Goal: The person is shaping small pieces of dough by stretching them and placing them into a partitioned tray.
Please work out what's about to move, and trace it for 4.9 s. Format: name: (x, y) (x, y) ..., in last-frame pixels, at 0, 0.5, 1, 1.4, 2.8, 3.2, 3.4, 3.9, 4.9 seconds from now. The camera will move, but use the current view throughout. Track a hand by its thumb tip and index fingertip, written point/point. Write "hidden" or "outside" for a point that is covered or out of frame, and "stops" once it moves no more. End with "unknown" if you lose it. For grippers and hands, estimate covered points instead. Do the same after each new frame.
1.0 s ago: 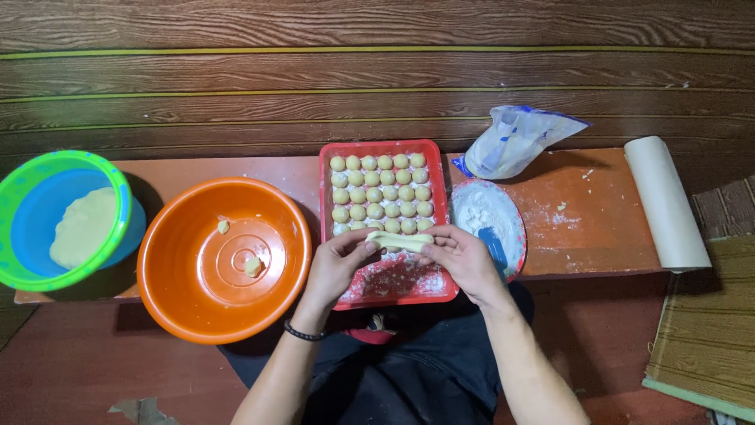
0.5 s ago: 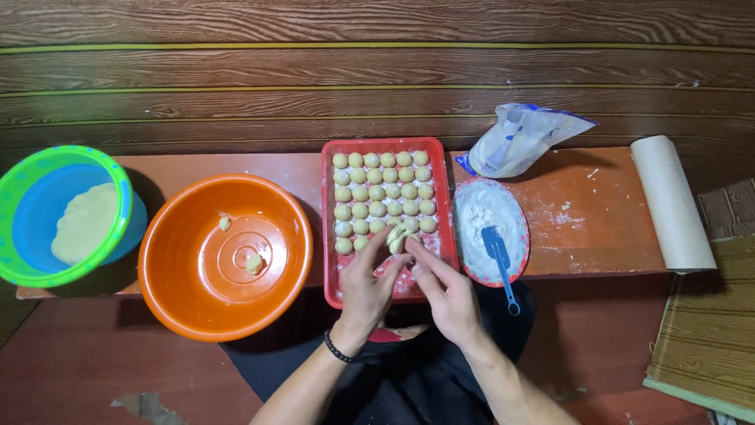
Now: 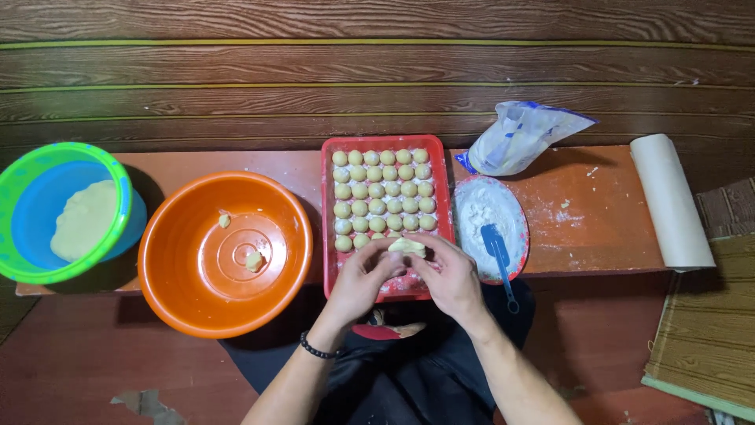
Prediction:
small pale yellow dough piece: (407, 247) (410, 246) (407, 252) (403, 248) (404, 240) (399, 235) (394, 239) (401, 251) (402, 251)
left hand: (399, 259)/(403, 240) (395, 251)/(400, 243) (401, 261)/(389, 227) (395, 253)/(395, 241) (383, 246)/(380, 231) (402, 264)/(390, 231) (397, 254)/(389, 231) (396, 263)/(394, 245) (383, 255)/(382, 238)
right hand: (405, 258)/(403, 234) (407, 257)/(407, 235) (411, 261)/(406, 243) (404, 266)/(405, 233) (424, 247)/(420, 230) (404, 279)/(404, 242) (424, 262)/(422, 229) (404, 259)/(400, 235) (422, 255)/(421, 235)

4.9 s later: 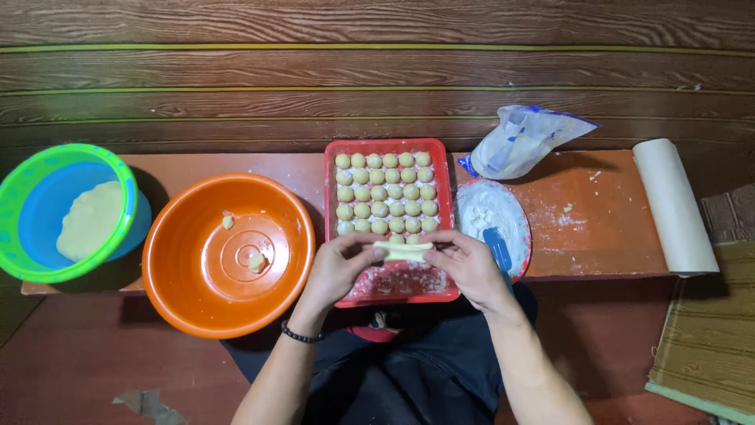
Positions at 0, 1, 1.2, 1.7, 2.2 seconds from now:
left hand: (384, 255)/(384, 239) (399, 257)/(394, 233) stops
right hand: (423, 256)/(422, 236) (413, 256)/(412, 230) (402, 258)/(405, 236) (412, 252)/(410, 237) (421, 247)/(420, 232)

